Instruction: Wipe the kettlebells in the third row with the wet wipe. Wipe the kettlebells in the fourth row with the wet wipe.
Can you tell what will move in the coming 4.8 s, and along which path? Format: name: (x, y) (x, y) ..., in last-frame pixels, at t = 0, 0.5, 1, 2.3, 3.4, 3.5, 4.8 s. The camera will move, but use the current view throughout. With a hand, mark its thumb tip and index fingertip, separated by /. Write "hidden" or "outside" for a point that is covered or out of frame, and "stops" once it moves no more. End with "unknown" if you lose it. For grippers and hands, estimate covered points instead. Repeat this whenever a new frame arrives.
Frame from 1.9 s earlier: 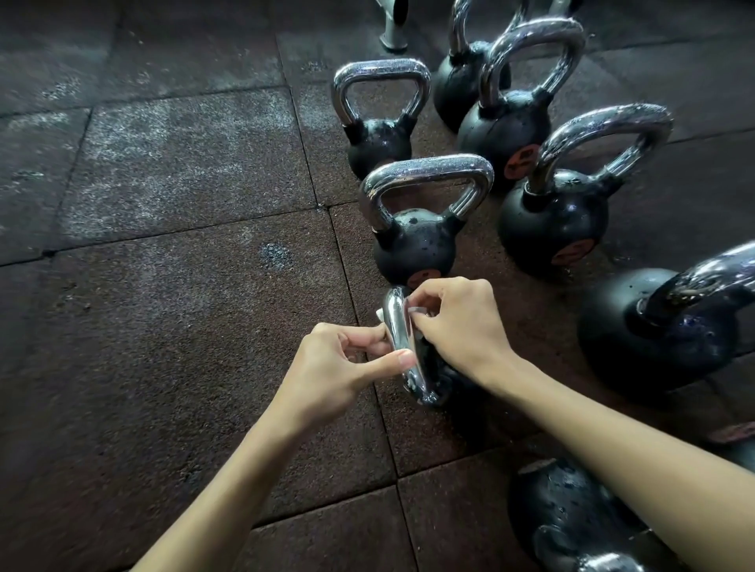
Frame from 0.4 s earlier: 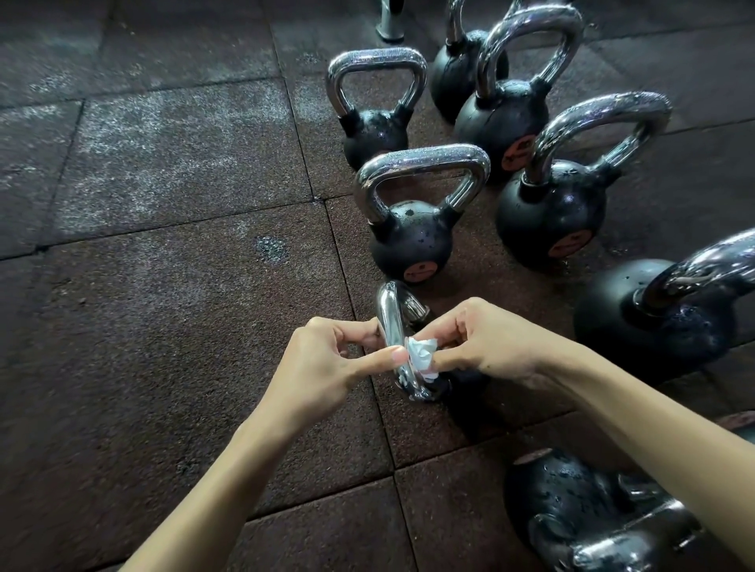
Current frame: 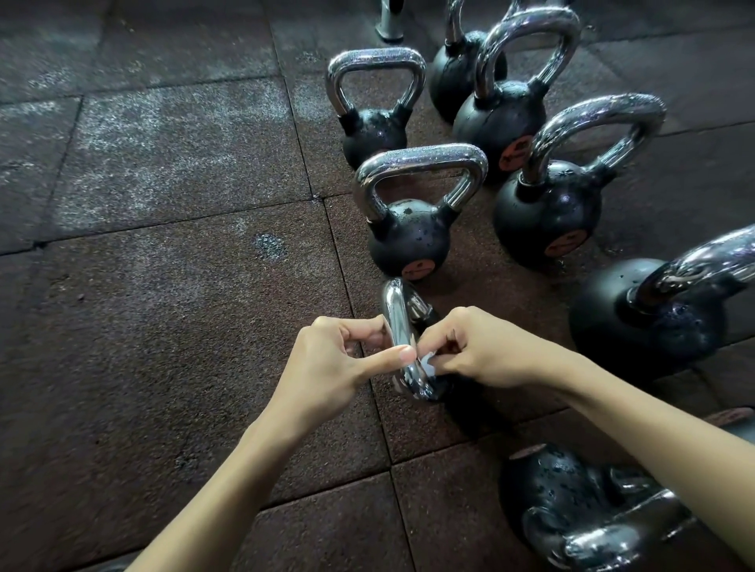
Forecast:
white wet wipe: (427, 364) (478, 312) (579, 299) (542, 241) (449, 133) (447, 137) (460, 134)
black kettlebell with chrome handle: (422, 349) (448, 339) (488, 348) (470, 336) stops
black kettlebell with chrome handle: (413, 217) (413, 217) (413, 217) (413, 217) (402, 201) (399, 201) (410, 198)
left hand: (421, 345)/(412, 336) (443, 335)/(421, 278) (523, 329)/(539, 303) (443, 241)/(436, 225) (422, 159)/(418, 143) (422, 160)/(416, 144) (437, 164)/(436, 143)
right hand: (427, 369)/(411, 374) (479, 315)/(468, 305) (575, 303)/(569, 284) (544, 245)/(537, 225) (456, 148)/(436, 127) (456, 150)/(438, 119) (465, 136)/(463, 130)

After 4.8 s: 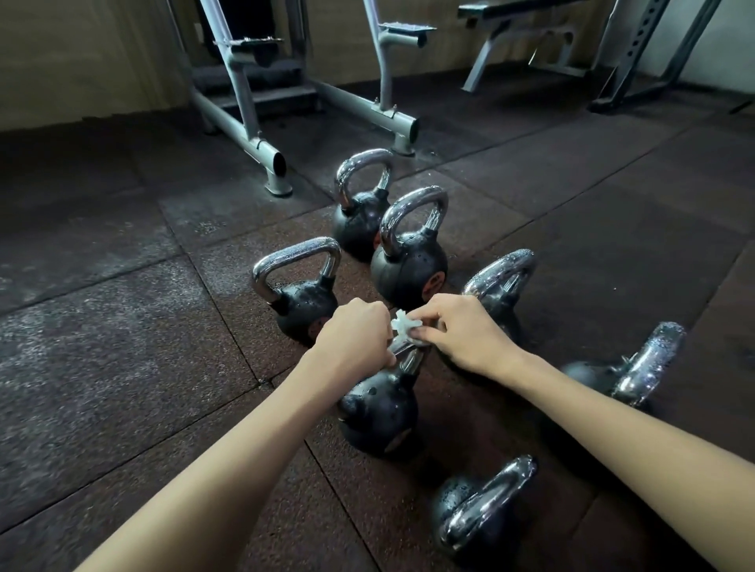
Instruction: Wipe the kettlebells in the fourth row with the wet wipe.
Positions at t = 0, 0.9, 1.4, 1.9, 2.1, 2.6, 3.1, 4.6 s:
white wet wipe: (405, 328) (394, 333) (423, 299) (390, 298) (385, 309) (367, 327) (394, 344) (352, 388)
black kettlebell with chrome handle: (380, 397) (362, 401) (378, 394) (379, 394) (379, 394) (377, 393) (388, 394) (395, 394)
left hand: (394, 359)/(384, 335) (347, 381)/(347, 357) (395, 354)/(391, 340) (397, 330)/(392, 285) (384, 328)/(388, 292) (376, 341)/(374, 330) (388, 351)/(391, 351) (362, 402)/(353, 384)
right hand: (410, 330)/(406, 323) (398, 338)/(388, 333) (423, 308)/(417, 296) (388, 309)/(394, 289) (386, 317)/(386, 304) (394, 351)/(387, 330) (405, 354)/(391, 327) (440, 352)/(435, 341)

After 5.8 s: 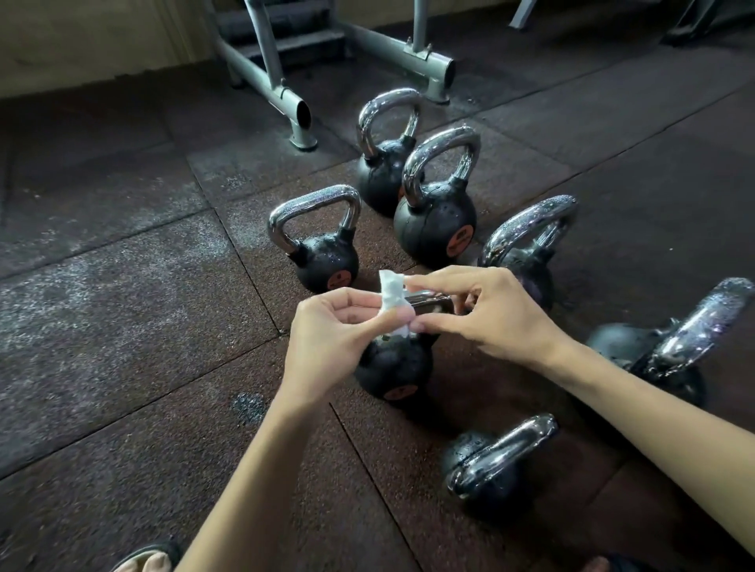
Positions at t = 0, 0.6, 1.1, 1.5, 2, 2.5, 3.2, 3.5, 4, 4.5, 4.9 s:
white wet wipe: (395, 300) (401, 240) (427, 306) (372, 324) (414, 300) (433, 299) (456, 304) (479, 295) (443, 307) (381, 307) (342, 294)
black kettlebell with chrome handle: (398, 351) (388, 342) (386, 347) (385, 337) (383, 339) (384, 344) (390, 344) (383, 338) (376, 342) (357, 346) (328, 344)
left hand: (411, 313)/(394, 308) (361, 299)/(352, 299) (354, 312)/(338, 333) (354, 308)/(338, 337) (392, 272)/(370, 301) (385, 307)/(370, 314) (382, 328)/(378, 298) (373, 292)/(382, 298) (372, 266)/(406, 278) (363, 290)/(358, 296) (308, 291)/(316, 287)
right hand: (411, 327)/(403, 280) (401, 236)/(402, 224) (429, 304)/(438, 299) (368, 329)/(381, 318) (414, 295)/(429, 286) (436, 297)/(446, 288) (468, 292)/(467, 289) (495, 280)/(496, 278) (454, 298)/(453, 294) (388, 302)/(389, 295) (351, 282)/(355, 276)

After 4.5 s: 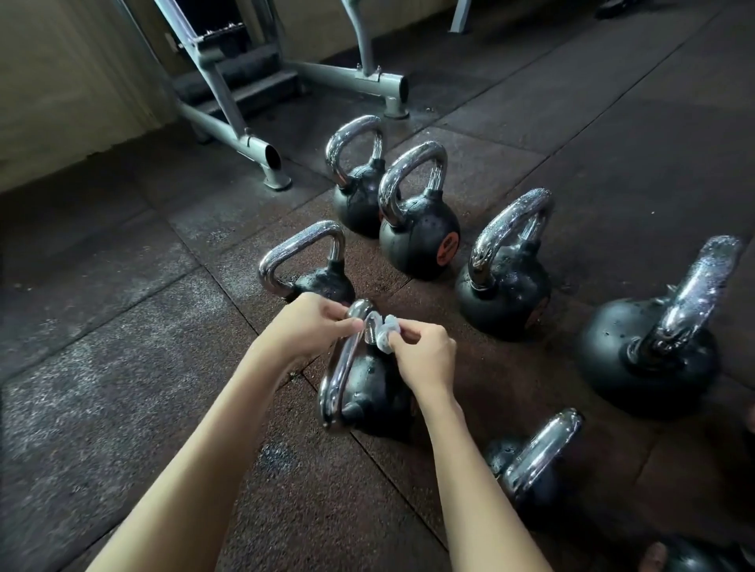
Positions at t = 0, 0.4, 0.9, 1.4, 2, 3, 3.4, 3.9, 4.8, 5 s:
white wet wipe: (385, 333) (344, 328) (324, 325) (317, 368) (329, 396) (336, 334) (332, 336) (317, 384) (342, 395) (405, 330)
black kettlebell with chrome handle: (369, 377) (343, 382) (342, 384) (339, 365) (348, 366) (338, 375) (340, 375) (341, 362) (353, 368) (381, 371)
left hand: (363, 322)/(360, 328) (310, 333)/(318, 328) (316, 324)/(325, 325) (329, 307)/(325, 334) (319, 317)/(319, 325) (329, 314)/(325, 319) (328, 310)/(326, 314) (326, 308)/(324, 311) (344, 309)/(340, 315) (381, 303)/(371, 278)
right hand: (390, 327)/(390, 319) (350, 315)/(353, 308) (325, 319)/(329, 308) (316, 365)/(319, 351) (329, 401)/(327, 388) (333, 335)/(341, 325) (322, 339)/(327, 335) (319, 387)/(319, 377) (338, 386)/(331, 382) (409, 324)/(404, 318)

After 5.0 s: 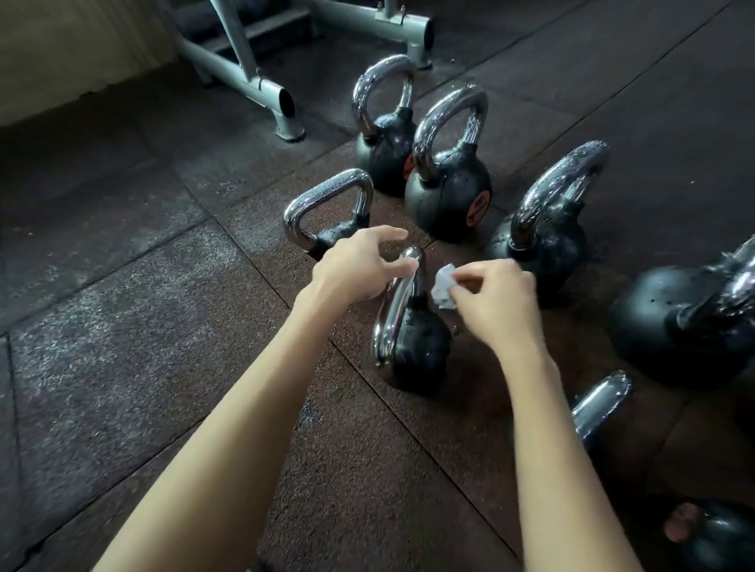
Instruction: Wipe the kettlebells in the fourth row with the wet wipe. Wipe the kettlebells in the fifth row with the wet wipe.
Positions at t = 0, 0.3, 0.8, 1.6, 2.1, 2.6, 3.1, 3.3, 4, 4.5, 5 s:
white wet wipe: (445, 287) (485, 265) (493, 269) (487, 263) (458, 239) (363, 160) (330, 167) (322, 180) (334, 168) (339, 166) (336, 190)
black kettlebell with chrome handle: (333, 218) (333, 218) (333, 218) (333, 218) (333, 218) (320, 218) (312, 215) (310, 215) (320, 211) (320, 212) (310, 215)
left hand: (421, 257)/(408, 231) (424, 262)/(437, 249) (447, 285)/(373, 268) (405, 323)/(409, 270) (394, 288)/(399, 247) (322, 195)/(311, 184) (317, 192)/(309, 185) (314, 192)/(305, 187) (328, 189)/(312, 187) (320, 190)/(310, 194) (290, 210)/(286, 209)
right hand: (451, 280)/(444, 273) (494, 260)/(492, 249) (502, 269)/(502, 254) (497, 262)/(497, 247) (465, 238)/(466, 225) (365, 157)/(363, 152) (329, 169)/(326, 165) (331, 187)/(324, 184) (334, 170)/(330, 164) (338, 169)/(339, 162) (340, 191)/(336, 186)

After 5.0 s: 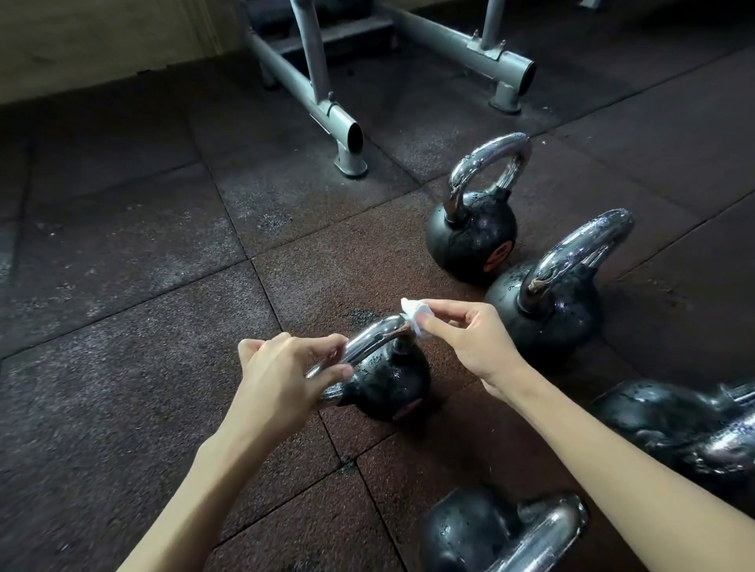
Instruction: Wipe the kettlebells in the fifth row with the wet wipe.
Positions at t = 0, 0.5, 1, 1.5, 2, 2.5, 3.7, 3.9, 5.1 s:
white wet wipe: (415, 314) (443, 311) (424, 289) (361, 304) (391, 311) (376, 316) (357, 359) (358, 362) (461, 338)
black kettlebell with chrome handle: (383, 370) (390, 362) (405, 358) (400, 356) (404, 358) (402, 359) (398, 357) (397, 357) (406, 355)
left hand: (357, 356)/(350, 343) (375, 332)/(364, 325) (416, 301)/(403, 249) (365, 309)/(358, 274) (396, 307)/(393, 300) (380, 313)/(379, 306) (360, 363)/(341, 354) (368, 361)/(354, 362) (391, 318)/(358, 343)
right hand: (422, 317)/(416, 308) (443, 316)/(441, 298) (431, 287)/(434, 286) (417, 306)/(410, 287) (421, 314)/(417, 284) (422, 316)/(418, 287) (431, 307)/(420, 290) (423, 310)/(413, 291) (450, 327)/(461, 328)

